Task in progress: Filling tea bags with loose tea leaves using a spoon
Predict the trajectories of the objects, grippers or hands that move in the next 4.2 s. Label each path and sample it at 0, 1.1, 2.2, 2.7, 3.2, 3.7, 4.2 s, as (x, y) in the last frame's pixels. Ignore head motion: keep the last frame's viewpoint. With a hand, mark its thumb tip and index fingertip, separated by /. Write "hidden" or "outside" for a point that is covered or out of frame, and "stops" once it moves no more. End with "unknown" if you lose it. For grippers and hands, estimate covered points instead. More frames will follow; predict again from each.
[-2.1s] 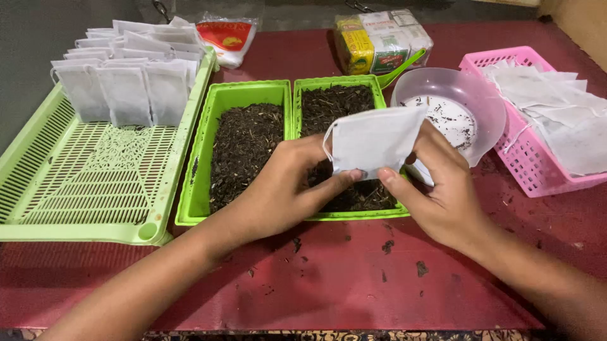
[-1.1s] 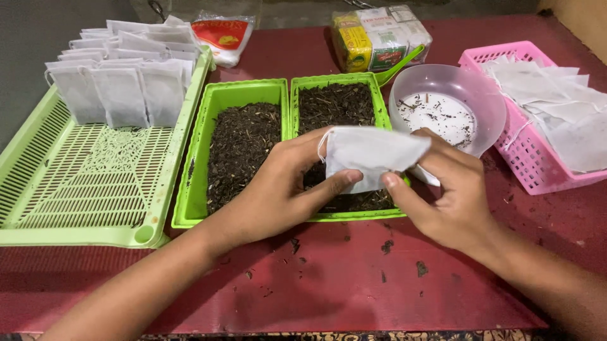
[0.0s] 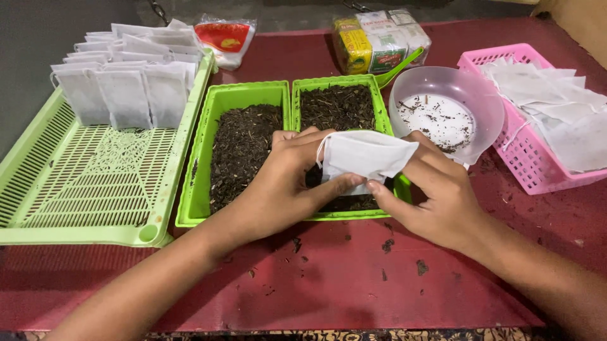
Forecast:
white drawstring tea bag: (364, 161) (406, 131) (454, 103) stops
left hand: (359, 181)/(366, 165) (395, 165)/(385, 150) (408, 132)/(396, 89) (404, 196)/(401, 150) (398, 197)/(407, 163) (394, 194)/(405, 160) (396, 196)/(403, 160)
right hand: (373, 181)/(372, 155) (420, 137)/(424, 131) (483, 99)/(489, 74) (465, 96)/(472, 98) (435, 129)/(453, 136) (413, 172)/(436, 170) (432, 164)/(444, 183)

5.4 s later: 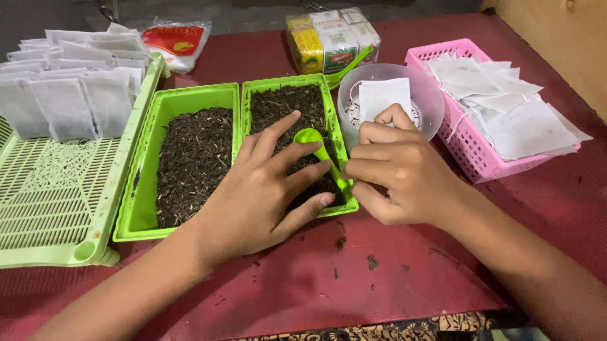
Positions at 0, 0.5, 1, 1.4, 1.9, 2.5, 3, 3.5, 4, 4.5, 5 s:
white drawstring tea bag: (384, 99) (384, 99) (384, 99) (384, 99) (384, 99) (384, 99) (375, 102) (374, 88) (342, 93) (240, 133) (62, 80)
green plastic spoon: (321, 153) (321, 153) (318, 158) (317, 158) (322, 155) (316, 130) stops
left hand: (328, 201)/(331, 164) (331, 203)/(331, 158) (333, 206)/(322, 174) (333, 206)/(315, 178) (324, 195)/(319, 172) (322, 197)/(331, 158) (327, 212)/(336, 160) (327, 222)/(352, 167) (308, 170)/(300, 106) (207, 156)/(223, 99) (41, 93)/(21, 75)
right hand: (355, 170)/(369, 183) (357, 161)/(353, 172) (347, 172)/(345, 184) (348, 168)/(336, 178) (358, 180)/(329, 181) (380, 127)/(374, 114) (377, 114)/(394, 120) (388, 92)/(393, 90) (376, 98)/(368, 90) (247, 151)/(258, 106) (106, 118)/(67, 120)

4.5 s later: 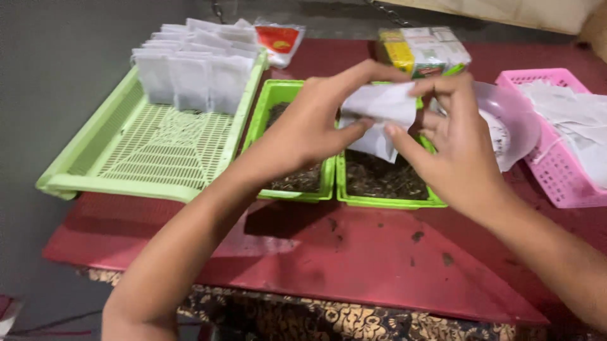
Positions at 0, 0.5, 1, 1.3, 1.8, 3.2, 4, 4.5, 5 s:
white drawstring tea bag: (379, 116) (219, 57) (155, 78) (160, 78) (166, 79) stops
white drawstring tea bag: hidden hidden hidden hidden hidden hidden (472, 112) (403, 128) (399, 142)
left hand: (364, 127)/(404, 82) (215, 64)/(206, 48) (148, 85)/(143, 86) (148, 93)/(149, 82) (140, 77)/(131, 69) (606, 111)/(574, 95) (453, 118)/(469, 104) (405, 131)/(385, 143) (399, 136)/(385, 146)
right hand: (389, 129)/(415, 93) (259, 90)/(236, 87) (175, 105)/(169, 104) (186, 96)/(179, 93) (257, 47)/(251, 48) (596, 122)/(598, 108) (501, 109)/(500, 90) (418, 159)/(412, 141) (420, 161)/(411, 151)

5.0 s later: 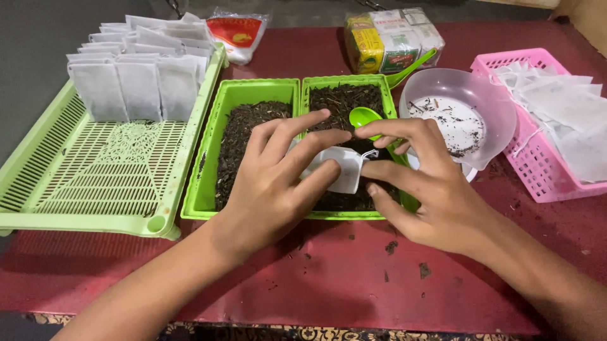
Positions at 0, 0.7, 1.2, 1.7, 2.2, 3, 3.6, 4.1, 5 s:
white drawstring tea bag: (338, 169) (312, 155) (308, 166) (307, 161) (303, 154) (300, 149) (303, 162) (300, 162) (320, 184)
green plastic spoon: (375, 126) (374, 137) (367, 124) (372, 121) (372, 136) (371, 142) (369, 158) (375, 147) (383, 141)
left hand: (337, 162)/(323, 174) (320, 179)/(324, 119) (345, 182)/(328, 122) (318, 184)/(316, 106) (310, 171)/(318, 108) (311, 156)/(303, 150) (312, 181)/(313, 154) (327, 177)/(310, 140) (323, 202)/(330, 101)
right hand: (370, 183)/(357, 174) (411, 157)/(400, 140) (406, 142)/(397, 125) (405, 131)/(412, 133) (404, 135)/(407, 141) (401, 137)/(392, 135) (390, 150)/(385, 150) (406, 132)/(401, 134) (360, 179)/(331, 176)

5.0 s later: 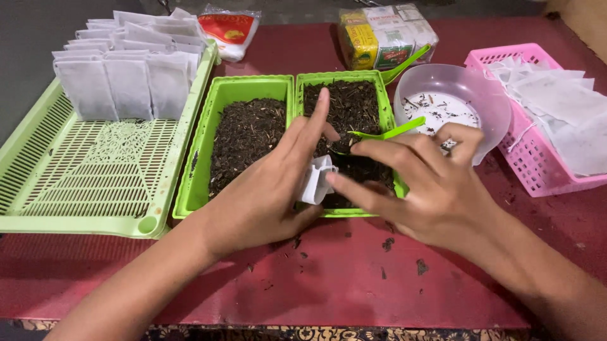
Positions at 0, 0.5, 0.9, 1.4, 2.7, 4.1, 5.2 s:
white drawstring tea bag: (317, 181) (318, 189) (325, 182) (323, 191) (287, 155) (298, 146) (310, 166)
green plastic spoon: (378, 136) (378, 136) (378, 136) (378, 136) (375, 141) (387, 124) (358, 157)
left hand: (320, 200)/(327, 95) (321, 207)/(337, 96) (325, 213)/(341, 99) (320, 222)/(352, 114) (302, 155)/(303, 104) (301, 171)/(297, 125) (319, 185)/(325, 146)
right hand: (358, 176)/(329, 172) (377, 174)/(363, 178) (370, 188)/(344, 167) (375, 170)/(357, 151) (393, 142)/(397, 123) (428, 115)/(426, 119) (375, 162)/(373, 143)

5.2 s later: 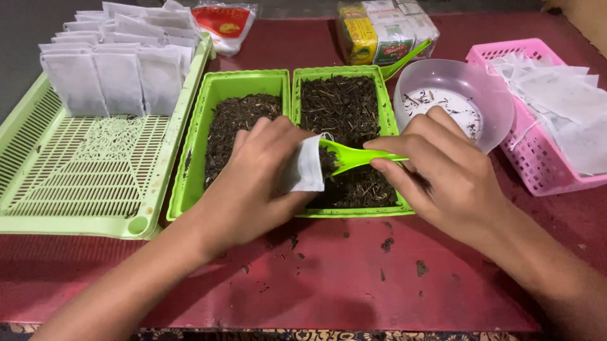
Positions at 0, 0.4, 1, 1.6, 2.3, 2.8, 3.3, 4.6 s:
white drawstring tea bag: (304, 166) (307, 172) (290, 155) (266, 147) (296, 141) (312, 168) (326, 159) (291, 128)
green plastic spoon: (355, 157) (352, 160) (404, 108) (347, 151) (363, 157) (365, 160) stops
left hand: (314, 186)/(321, 145) (319, 195)/(332, 150) (323, 174)/(333, 130) (266, 134)/(319, 116) (301, 146)/(302, 120) (319, 179)/(313, 163) (336, 189)/(341, 112) (306, 136)/(320, 137)
right hand: (372, 162)/(371, 142) (372, 166)/(376, 146) (456, 129)/(467, 135) (380, 152)/(389, 145) (380, 156)/(381, 150) (359, 188)/(353, 146) (369, 172)/(362, 139) (393, 160)/(408, 141)

